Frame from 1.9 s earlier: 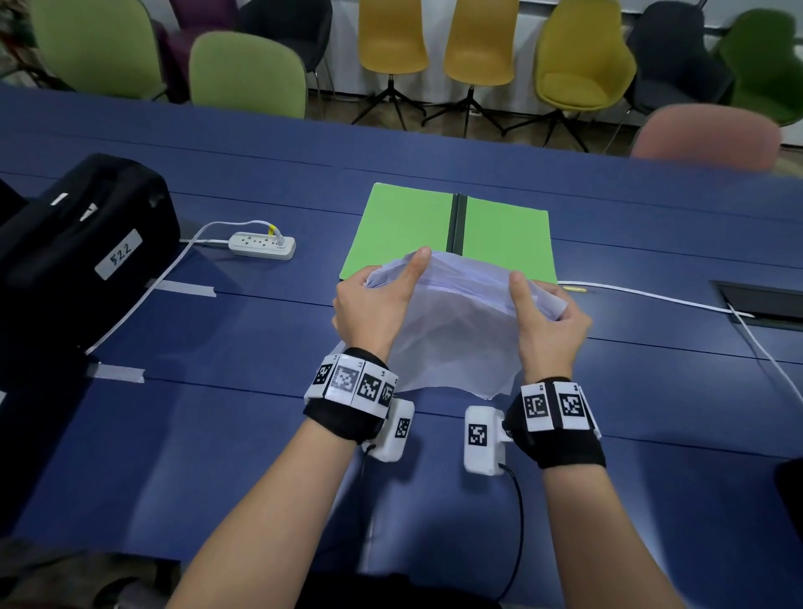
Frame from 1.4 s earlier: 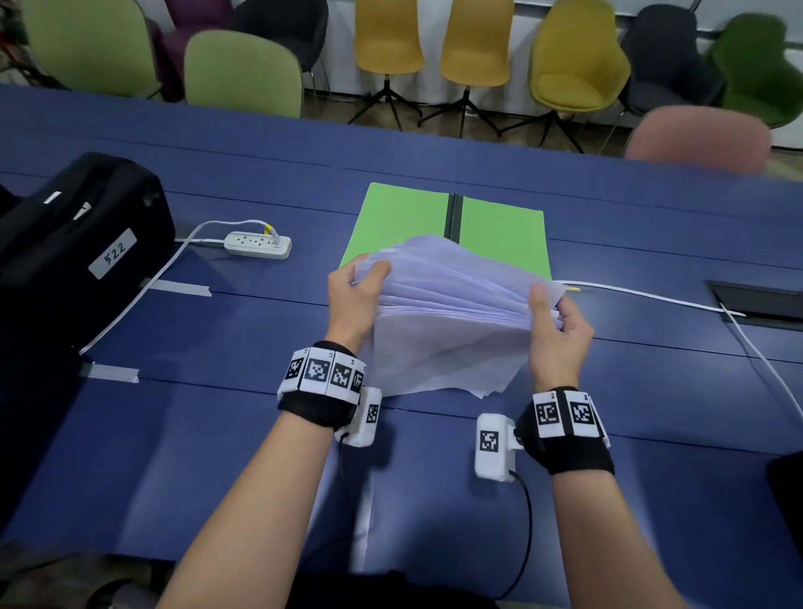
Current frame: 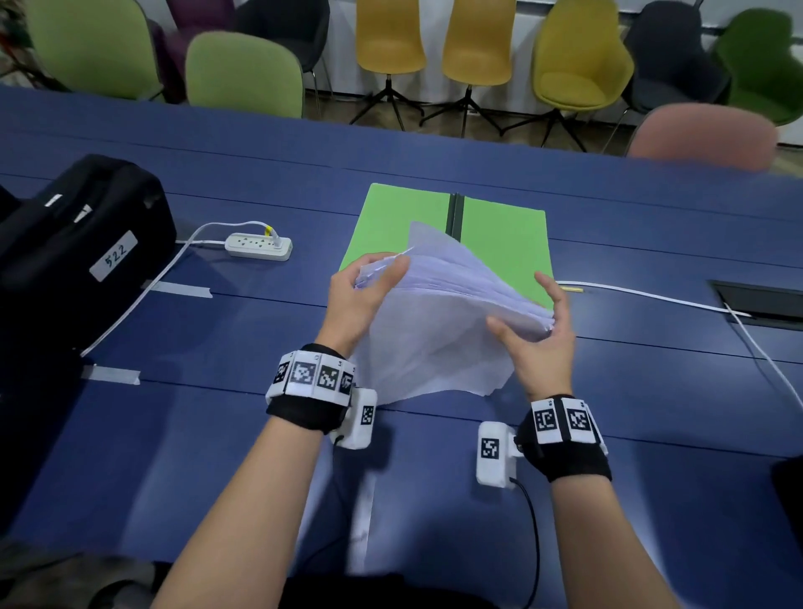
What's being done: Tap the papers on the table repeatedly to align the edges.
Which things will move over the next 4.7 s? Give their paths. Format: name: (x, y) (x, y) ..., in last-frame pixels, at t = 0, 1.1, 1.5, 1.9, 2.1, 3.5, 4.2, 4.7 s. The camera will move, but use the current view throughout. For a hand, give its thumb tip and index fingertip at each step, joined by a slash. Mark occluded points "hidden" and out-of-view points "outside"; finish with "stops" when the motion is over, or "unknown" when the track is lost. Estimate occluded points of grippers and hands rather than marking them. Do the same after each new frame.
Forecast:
stack of white papers: (444, 320) (428, 358) (428, 358) (429, 324) (415, 343) (437, 340) (440, 342) (428, 342)
left hand: (412, 259)/(404, 259) (418, 312)/(408, 258) (374, 316)/(359, 322) (336, 306)/(340, 300) (337, 327)/(339, 320) (363, 345)/(359, 329) (362, 300)/(349, 306) (362, 327)/(348, 303)
right hand: (493, 319)/(529, 281) (479, 312)/(479, 319) (492, 354)/(520, 363) (483, 382)/(485, 371) (499, 349)/(498, 345) (496, 366)/(506, 342) (509, 362)/(521, 346) (488, 347)/(500, 334)

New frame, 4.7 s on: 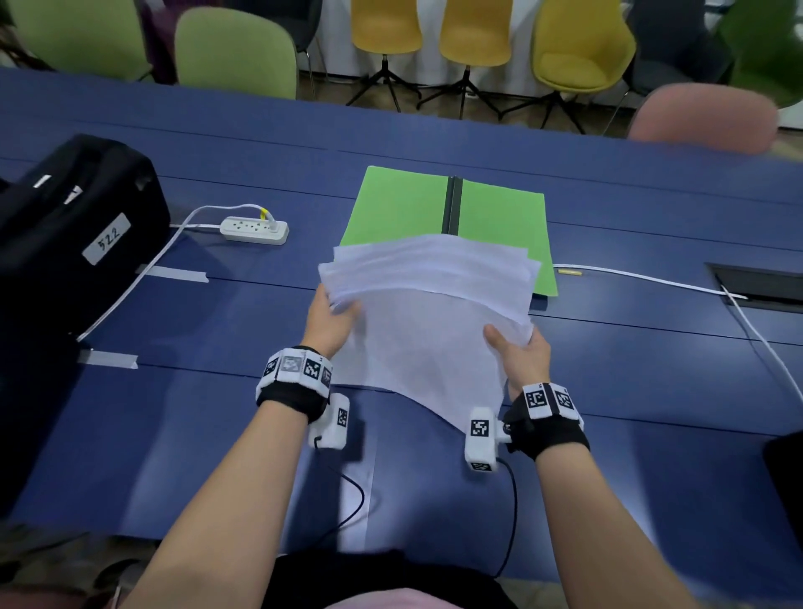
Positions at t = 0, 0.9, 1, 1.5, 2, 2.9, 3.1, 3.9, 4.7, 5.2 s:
stack of white papers: (427, 324) (429, 314) (429, 313) (429, 316) (429, 319) (429, 329) (425, 326) (427, 339) (435, 360) (438, 330)
left hand: (360, 309)/(345, 285) (346, 270)/(331, 306) (351, 269)/(337, 300) (353, 271)/(337, 294) (359, 278)/(338, 298) (356, 282)/(344, 301) (355, 282)/(348, 294) (347, 288)/(340, 305) (431, 322)/(407, 334) (380, 297)/(393, 298)
right hand: (487, 328)/(499, 315) (507, 308)/(515, 307) (519, 296)/(515, 313) (513, 304)/(523, 313) (524, 276)/(527, 304) (522, 304)/(514, 312) (485, 334)/(510, 314) (508, 320)/(497, 326) (467, 296)/(481, 307) (477, 332)/(476, 328)

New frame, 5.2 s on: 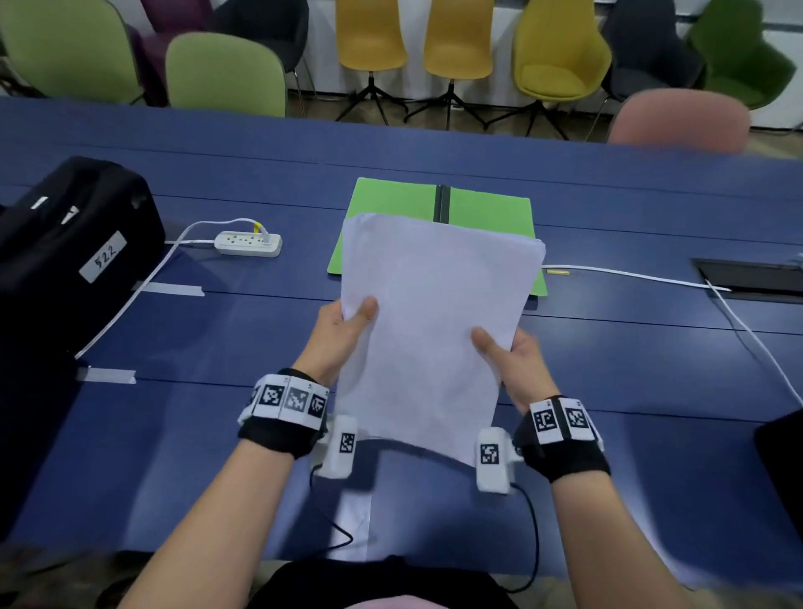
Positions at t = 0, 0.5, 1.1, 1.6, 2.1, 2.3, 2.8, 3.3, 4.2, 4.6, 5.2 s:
stack of white papers: (429, 329) (438, 325) (438, 327) (437, 329) (436, 331) (441, 310) (424, 337) (407, 346) (422, 343) (421, 342) (418, 351)
left hand: (372, 300)/(385, 301) (392, 259)/(375, 305) (389, 271)/(376, 295) (395, 260)/(380, 287) (395, 252)/(397, 284) (387, 248)/(375, 289) (438, 301)/(412, 297) (336, 301)/(341, 305) (350, 298)/(347, 315) (357, 292)/(355, 305) (352, 285)/(327, 287)
right hand: (467, 329)/(466, 327) (499, 279)/(485, 302) (516, 281)/(501, 286) (487, 318)/(509, 257) (477, 311)/(477, 316) (487, 298)/(488, 290) (443, 292)/(465, 323) (507, 336)/(509, 350) (493, 316)/(492, 326) (478, 345)/(475, 333) (477, 330)/(478, 340)

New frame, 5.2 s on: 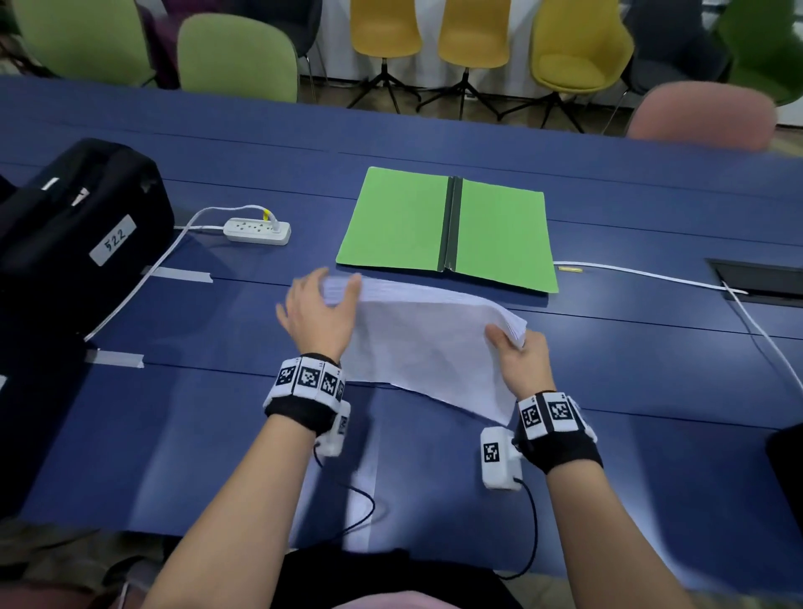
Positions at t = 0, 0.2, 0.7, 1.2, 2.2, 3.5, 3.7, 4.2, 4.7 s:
stack of white papers: (427, 345) (420, 341) (442, 337) (447, 322) (451, 323) (438, 333) (436, 344) (439, 356) (479, 292)
left hand: (362, 277)/(337, 277) (439, 307)/(425, 290) (389, 285)/(396, 296) (407, 275)/(390, 307) (428, 294)/(421, 296) (369, 313)/(365, 306) (370, 298)/(371, 314) (414, 316)/(401, 313) (394, 269)/(387, 265)
right hand: (487, 326)/(488, 336) (465, 300)/(470, 316) (522, 308)/(518, 302) (487, 310)/(491, 310) (487, 299)/(487, 303) (504, 329)/(503, 328) (503, 335)/(498, 327) (471, 335)/(488, 344) (534, 304)/(531, 301)

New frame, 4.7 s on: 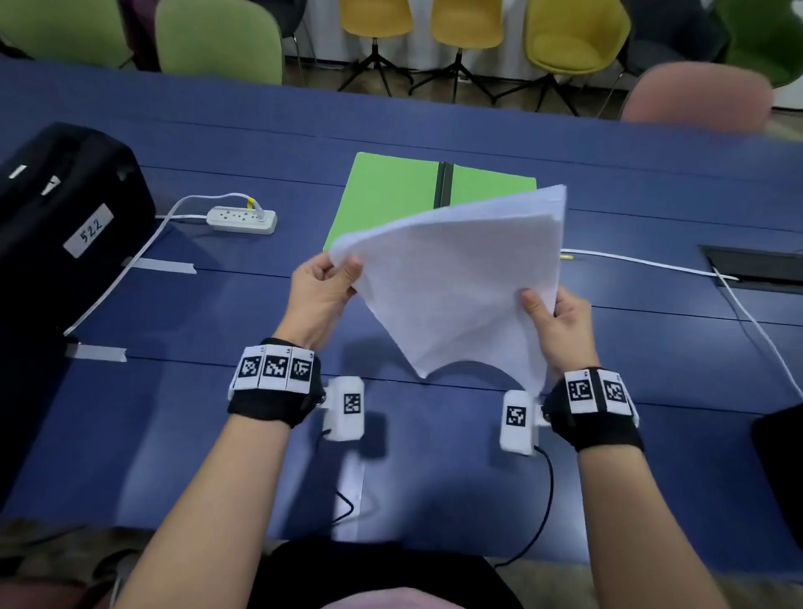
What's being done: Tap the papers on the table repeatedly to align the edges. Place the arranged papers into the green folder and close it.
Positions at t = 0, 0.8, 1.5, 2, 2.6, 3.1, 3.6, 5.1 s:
stack of white papers: (464, 283) (458, 322) (389, 366) (387, 367) (341, 341) (370, 355) (422, 324) (441, 363)
green folder with black spine: (442, 200) (442, 200) (442, 200) (436, 202) (413, 316) (373, 367) (370, 364) (377, 365)
left hand: (376, 259)/(369, 255) (409, 317)/(413, 313) (342, 354)/(343, 358) (341, 356)/(340, 360) (290, 339)/(293, 343) (321, 343)/(326, 339) (364, 321)/(376, 316) (275, 400)/(229, 376)
right hand: (521, 294)/(517, 291) (501, 277)/(498, 299) (515, 285)/(529, 291) (528, 268)/(527, 268) (518, 390)/(523, 396) (487, 416)/(522, 430) (459, 350)/(455, 329) (475, 370)/(480, 372)

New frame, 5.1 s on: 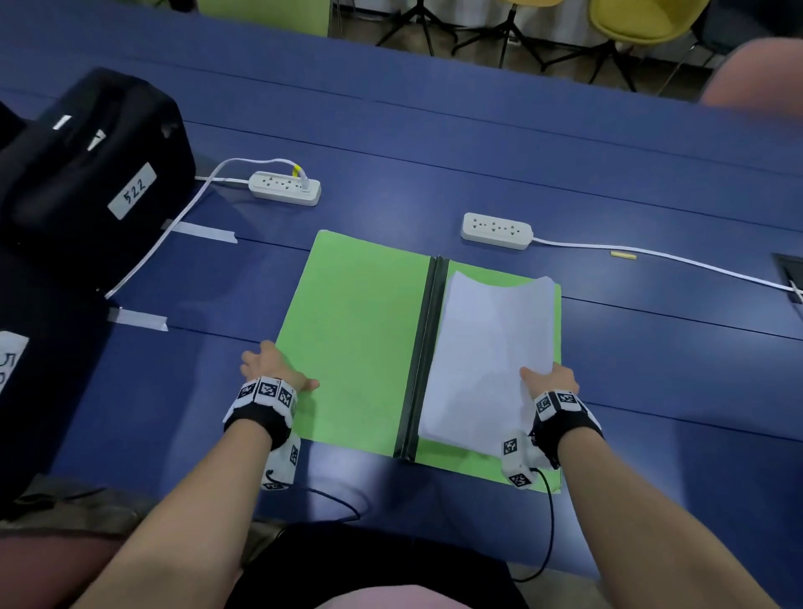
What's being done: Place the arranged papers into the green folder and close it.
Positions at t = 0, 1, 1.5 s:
stack of white papers: (489, 362) (570, 320) hidden
green folder with black spine: (422, 357) (495, 368) (498, 373)
left hand: (317, 385)/(271, 356) (411, 372)/(417, 369) (438, 386)/(429, 373)
right hand: (527, 373)/(531, 375) (556, 362)/(563, 358) (548, 416)/(551, 416)

